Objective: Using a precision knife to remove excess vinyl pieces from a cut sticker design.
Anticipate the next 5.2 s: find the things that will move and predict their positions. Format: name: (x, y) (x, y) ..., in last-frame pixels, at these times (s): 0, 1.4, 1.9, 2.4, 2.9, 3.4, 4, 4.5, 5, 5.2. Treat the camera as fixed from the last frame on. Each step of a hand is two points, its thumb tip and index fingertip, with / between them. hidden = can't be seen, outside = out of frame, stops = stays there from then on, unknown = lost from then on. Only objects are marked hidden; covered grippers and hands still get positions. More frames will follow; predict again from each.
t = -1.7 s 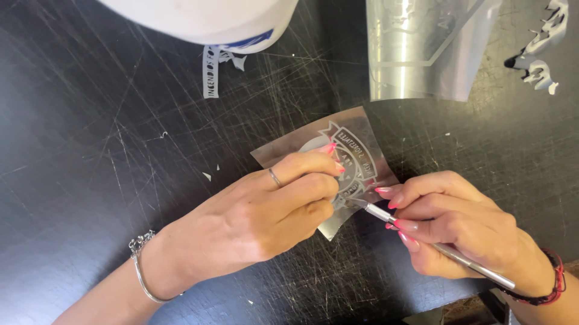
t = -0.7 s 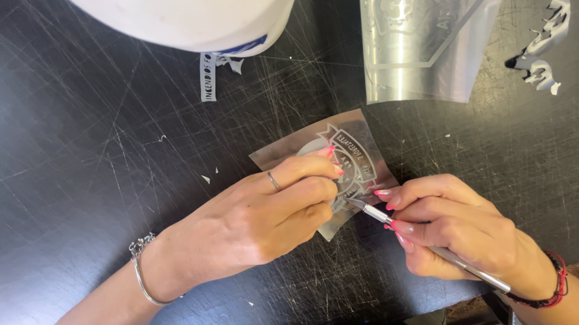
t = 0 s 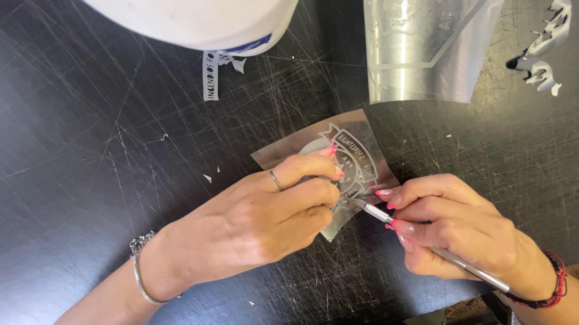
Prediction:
left hand: (335, 206)/(308, 217) (334, 196)/(312, 212) (329, 201)/(314, 214) (328, 205)/(316, 218) (329, 208)/(315, 218) (331, 207)/(318, 219) (338, 205)/(322, 219) (362, 235)/(354, 194) (345, 216)/(346, 201) (344, 235)/(341, 211)
right hand: (403, 248)/(408, 233) (405, 241)/(413, 233) (408, 239)/(414, 233) (407, 243)/(413, 233) (412, 242)/(418, 236) (411, 238)/(417, 235) (408, 241)/(415, 234) (409, 244)/(412, 234) stops

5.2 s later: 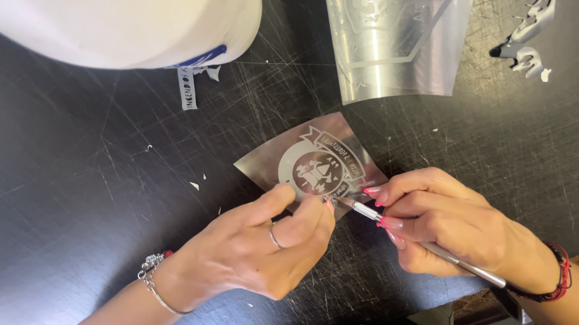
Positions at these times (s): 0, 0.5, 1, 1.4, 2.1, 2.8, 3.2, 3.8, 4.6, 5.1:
left hand: (325, 237)/(325, 212) (326, 247)/(328, 214) (330, 234)/(329, 211) (331, 227)/(329, 207) (323, 233)/(321, 220) (323, 225)/(318, 220) (324, 218)/(307, 229) (323, 215)/(310, 224) (315, 213)/(313, 219) (305, 205)/(298, 227)
right hand: (396, 245)/(401, 232) (394, 242)/(400, 231) (401, 234)/(407, 232) (397, 239)/(405, 233) (396, 244)/(403, 231) (394, 242)/(399, 230) (394, 241)/(398, 230) (401, 230)/(408, 232) (398, 230)/(404, 230) (395, 228)/(405, 234)

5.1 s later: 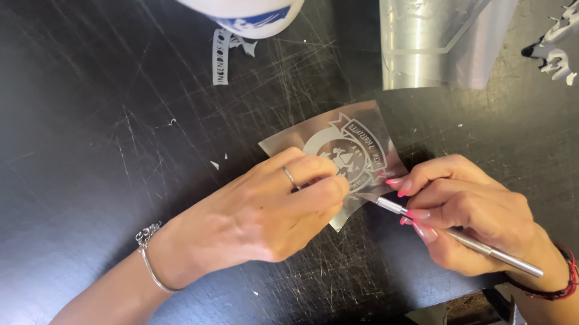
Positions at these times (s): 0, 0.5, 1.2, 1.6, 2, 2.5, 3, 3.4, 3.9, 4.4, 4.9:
silver precision knife: (448, 233) (452, 232) (444, 229) (439, 227) (437, 227) (438, 227) (441, 227) (436, 226) (435, 226) stops
left hand: (335, 188)/(327, 209) (326, 188)/(303, 217) (331, 190)/(311, 212) (339, 188)/(312, 210) (337, 190)/(316, 207) (330, 187)/(312, 209) (332, 185)/(305, 210) (333, 184)/(308, 211) (332, 192)/(299, 215) (330, 190)/(299, 214) (324, 189)/(291, 216)
right hand: (417, 218)/(427, 224) (424, 218)/(427, 221) (413, 219)/(424, 220) (413, 221)/(417, 217) (411, 226)/(418, 219) (411, 225)/(420, 220) (414, 219)/(421, 217) (412, 221)/(416, 215) stops

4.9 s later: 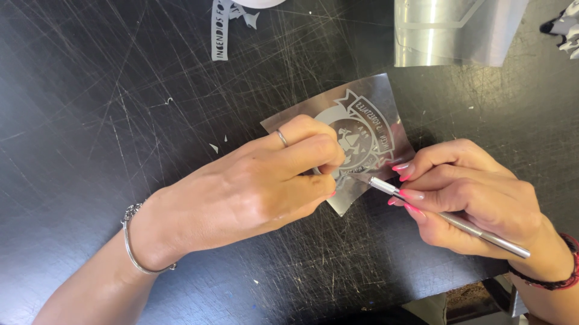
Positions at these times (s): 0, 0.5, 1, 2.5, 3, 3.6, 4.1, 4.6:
left hand: (330, 174)/(296, 202) (328, 173)/(293, 201) (327, 171)/(290, 199) (324, 163)/(289, 196) (326, 164)/(288, 194) (312, 161)/(287, 190) stops

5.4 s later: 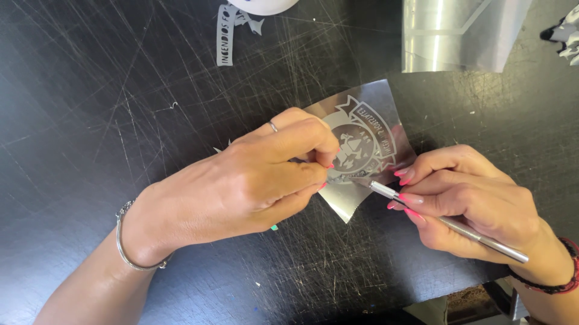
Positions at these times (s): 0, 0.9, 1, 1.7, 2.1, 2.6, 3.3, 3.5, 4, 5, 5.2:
silver precision knife: (440, 218) (475, 239) (462, 237) (462, 233) (453, 233) (450, 232) (447, 232) (445, 232) (457, 233) (445, 230) (443, 229)
left hand: (318, 166)/(284, 192) (336, 198)/(328, 200) (337, 200)/(332, 197) (342, 176)/(342, 188) (354, 183)/(334, 190) (342, 180)/(331, 189) (351, 186)/(335, 185) (349, 183)/(330, 190) (344, 178)/(317, 198) (344, 178)/(310, 201) (347, 184)/(312, 201)
right hand: (410, 210)/(416, 208) (409, 209)/(437, 222) (399, 208)/(424, 217) (401, 203)/(420, 211) (394, 205)/(411, 209) (392, 203)/(411, 209) (390, 204)/(405, 208) (388, 204)/(407, 208) (396, 207)/(413, 210) (388, 203)/(404, 208) (387, 204)/(403, 208)

